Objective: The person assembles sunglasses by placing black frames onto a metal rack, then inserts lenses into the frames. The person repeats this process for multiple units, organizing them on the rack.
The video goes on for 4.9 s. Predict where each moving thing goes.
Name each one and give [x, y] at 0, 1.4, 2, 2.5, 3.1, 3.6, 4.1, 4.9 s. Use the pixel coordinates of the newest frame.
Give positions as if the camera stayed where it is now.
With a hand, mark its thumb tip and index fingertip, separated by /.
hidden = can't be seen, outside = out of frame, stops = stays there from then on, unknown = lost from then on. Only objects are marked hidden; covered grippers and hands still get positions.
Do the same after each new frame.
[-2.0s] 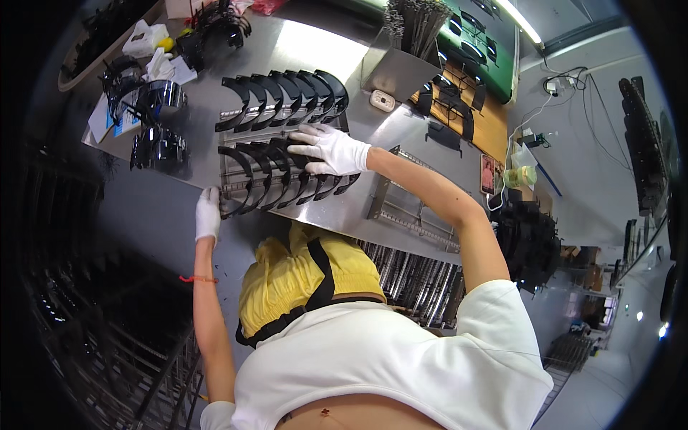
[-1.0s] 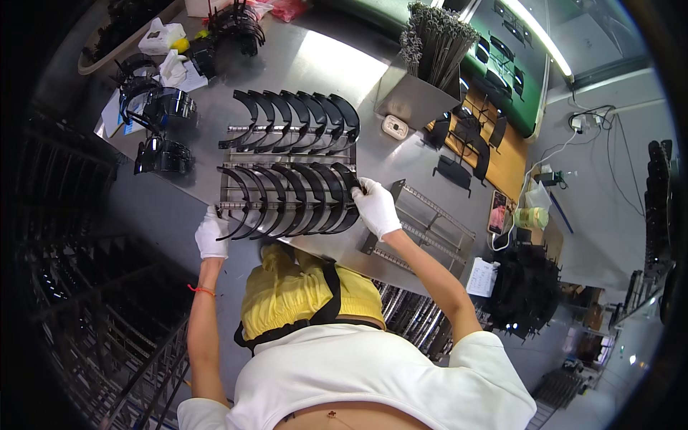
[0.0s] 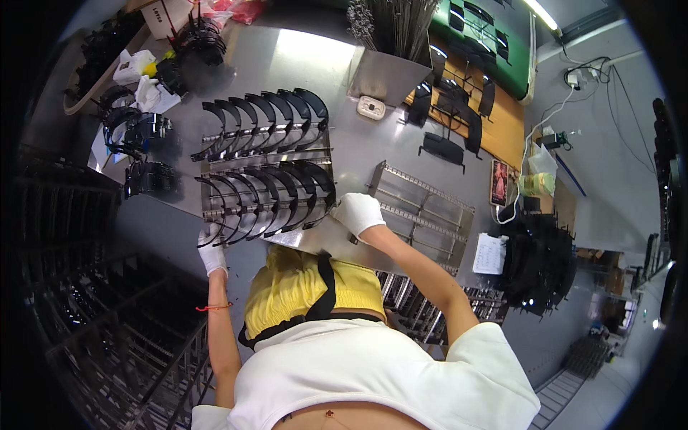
metal rack loaded with black lenses: [268, 163] [269, 160] [269, 159] [266, 160] [268, 157] [186, 229] [125, 300] hidden
left hand: [214, 221]/[221, 229] [198, 202]/[204, 209] [191, 206]/[199, 211] [209, 214]/[205, 209] [250, 217]/[260, 216] [199, 253]/[207, 256] [115, 298]/[120, 307] [125, 373]/[125, 376]
right hand: [337, 210]/[346, 210] [336, 180]/[343, 188] [329, 168]/[335, 173] [331, 178]/[335, 174] [342, 198]/[346, 191] [283, 271]/[290, 266] [211, 296]/[219, 292] [183, 298]/[185, 296]

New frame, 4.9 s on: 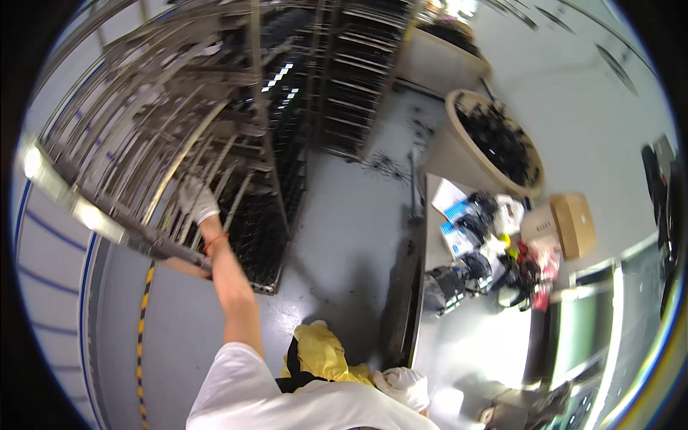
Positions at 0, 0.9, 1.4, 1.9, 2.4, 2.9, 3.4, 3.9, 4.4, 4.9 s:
slotted metal rack: hidden [284, 222] [470, 390] [463, 376] stops
curved black sunglass lens: hidden hidden hidden hidden [450, 353] [489, 360] [484, 352] [497, 349] stops
curved black sunglass lens: hidden hidden hidden hidden [476, 299] [483, 301] [472, 306] [486, 385] [486, 361] [488, 358]
black plastic sprue: hidden hidden hidden hidden [474, 330] [485, 329] [475, 340] [467, 375] [438, 330] [443, 270]
left hand: [191, 186]/[185, 182] [286, 198]/[290, 191] [465, 392]/[470, 387] [453, 385]/[456, 379] [477, 313]/[469, 332] [492, 319]/[488, 327] [483, 327]/[481, 334] [475, 384]/[467, 388] [449, 317]/[452, 318] [452, 268]/[457, 261]
right hand: [378, 375]/[383, 379] [457, 323]/[456, 323] outside [470, 300]/[474, 292] [480, 343]/[484, 332] [492, 363]/[480, 364] [489, 352]/[481, 359] [501, 369]/[494, 368] [494, 358]/[493, 359] [493, 355]/[492, 357]

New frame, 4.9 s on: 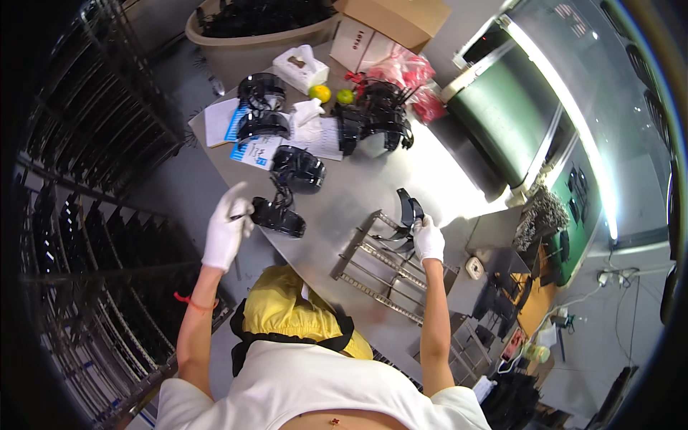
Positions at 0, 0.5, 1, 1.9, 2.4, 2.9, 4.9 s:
curved black sunglass lens: hidden hidden [343, 292] [424, 236] stops
curved black sunglass lens: hidden hidden [303, 215] [440, 284] [429, 241] stops
black plastic sprue: [282, 193] [275, 189] [332, 247] [389, 299] [226, 199] [257, 179] hidden
left hand: [245, 205]/[248, 188] [276, 174]/[276, 169] [336, 212]/[351, 224] [408, 301]/[409, 298] [238, 189]/[243, 176] [265, 177]/[267, 173] [237, 36]/[245, 11]
right hand: [419, 218]/[422, 217] [279, 237]/[278, 203] [360, 295]/[363, 271] [439, 265]/[434, 262] [433, 234]/[437, 230] [307, 257]/[301, 224] [465, 247]/[464, 250]

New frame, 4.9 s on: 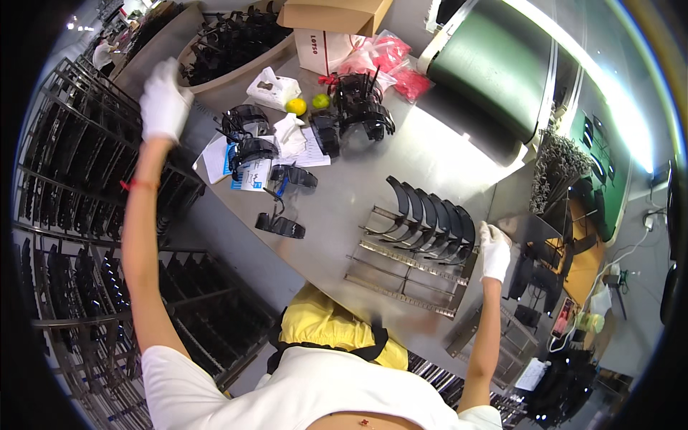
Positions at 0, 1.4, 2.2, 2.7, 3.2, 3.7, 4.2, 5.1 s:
slotted metal rack: [412, 262] [412, 262] [412, 262] [412, 262] [419, 265] [410, 275] stops
thin metal rod: hidden hidden hidden hidden hidden [565, 178] [309, 221] [305, 202]
curved black sunglass lens: hidden [473, 255] [375, 290] [369, 288] [378, 288] [367, 305] stops
black plastic sprue: [276, 200] [403, 268] [292, 274] hidden hidden hidden hidden hidden
left hand: [190, 89]/[188, 67] [393, 266]/[383, 272] [281, 297]/[288, 289] [224, 74]/[220, 52] [522, 188]/[520, 174] [550, 182]/[558, 175] [272, 202]/[285, 206] [273, 180]/[287, 187]
right hand: [481, 224]/[483, 227] [480, 230]/[481, 238] [377, 272]/[390, 275] [375, 269]/[384, 274] [383, 269]/[390, 274] [376, 307]/[384, 303] [409, 238]/[400, 216] [396, 234]/[396, 207]

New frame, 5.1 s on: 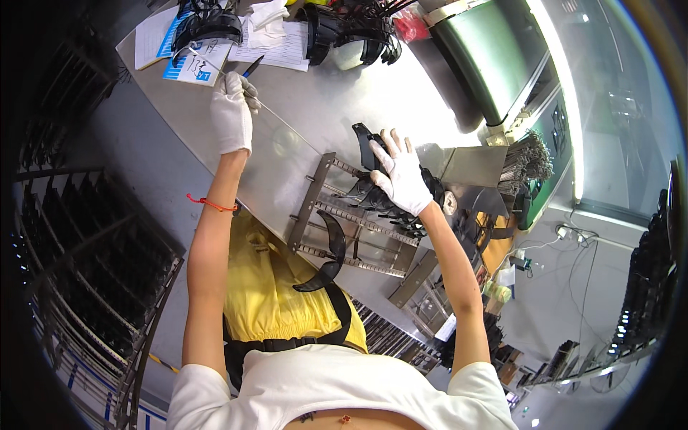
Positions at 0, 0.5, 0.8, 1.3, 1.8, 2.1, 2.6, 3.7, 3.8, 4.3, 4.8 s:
thin metal rod: [269, 111] [309, 152] [306, 149] [283, 141] [297, 146] [307, 150] hidden hidden hidden hidden hidden
curved black sunglass lens: [365, 159] [365, 159] [365, 159] [365, 159] [365, 159] [365, 159] [362, 174] [388, 163] stops
curved black sunglass lens: [389, 165] [389, 165] [389, 165] [389, 165] [389, 165] [389, 165] [378, 185] [399, 172] stops
curved black sunglass lens: [402, 173] [402, 173] [402, 173] [402, 173] [402, 173] [402, 173] [391, 194] [409, 181] stops
curved black sunglass lens: hidden hidden hidden hidden hidden hidden [404, 202] [420, 190] stops
curved black sunglass lens: hidden hidden hidden hidden hidden hidden [414, 210] [429, 197] stops
curved black sunglass lens: hidden hidden hidden hidden hidden hidden [422, 217] [437, 204] stops
curved black sunglass lens: hidden hidden hidden hidden hidden hidden [433, 226] [444, 211] stops
curved black sunglass lens: [335, 253] [335, 253] [335, 253] [335, 253] [335, 253] [335, 253] [344, 266] [365, 245] stops
curved black sunglass lens: hidden hidden hidden hidden hidden hidden hidden hidden hidden [430, 41] [354, 244]
curved black sunglass lens: hidden hidden hidden hidden hidden hidden hidden hidden hidden outside [283, 183]
black plastic sprue: hidden hidden hidden hidden hidden hidden hidden [394, 10] [393, 8] [460, 23] [332, 218]
left hand: [233, 72]/[248, 86] [262, 114]/[275, 123] [283, 128]/[291, 139] [244, 104]/[250, 116] [273, 121]/[276, 133] [287, 130]/[289, 142] [299, 138]/[298, 140] [328, 173]/[316, 173] [325, 173]/[317, 175] [328, 94]/[326, 97] [333, 190]/[347, 197]
right hand: [369, 174]/[373, 143] [369, 173]/[372, 141] [366, 173]/[370, 140] [372, 175]/[375, 143] [370, 176]/[373, 144] [388, 183]/[388, 153] [413, 185]/[414, 162] [371, 51]/[378, 18] [370, 48]/[373, 20] [424, 55]/[441, 41] [366, 239]/[354, 238]

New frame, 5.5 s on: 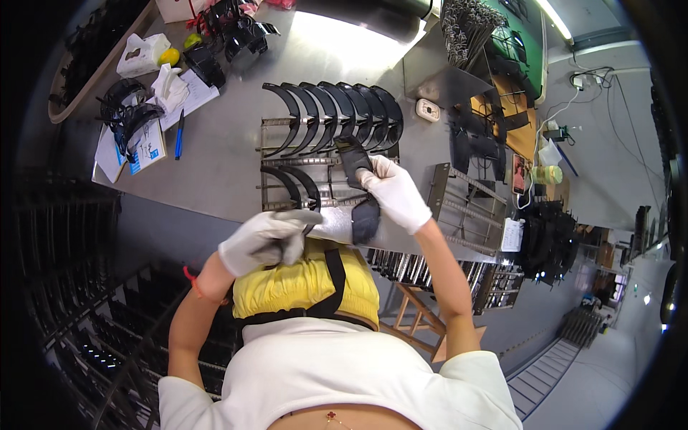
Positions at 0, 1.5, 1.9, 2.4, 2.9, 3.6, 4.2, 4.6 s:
curved black sunglass lens: [360, 188] [331, 203] stops
curved black sunglass lens: hidden [267, 65] [400, 155] [344, 201] [350, 204] stops
curved black sunglass lens: hidden outside [266, 92] [232, 173] [376, 205] [365, 206] stops
curved black sunglass lens: hidden hidden hidden hidden hidden [241, 36] [424, 176] [385, 208]
curved black sunglass lens: hidden hidden hidden hidden hidden hidden [367, 135] [358, 111]
black plastic sprue: [301, 231] [228, 134] [229, 157] [232, 188] [236, 220] hidden hidden hidden
black plastic sprue: hidden [274, 8] [321, 128] [267, 218] [254, 229] hidden hidden hidden
left hand: [297, 228]/[319, 225] [224, 66]/[246, 63] [316, 105]/[334, 104] [290, 197]/[298, 195] [281, 184]/[302, 176] [237, 2]/[229, 10] [397, 123]/[397, 118] [341, 175]/[365, 161]
right hand: [350, 180]/[345, 178] [295, 44]/[278, 23] [396, 131]/[363, 135] [347, 189]/[354, 188] [373, 183]/[374, 180] [387, 170]/[389, 159] [424, 159]/[422, 144] [385, 190]/[385, 192]

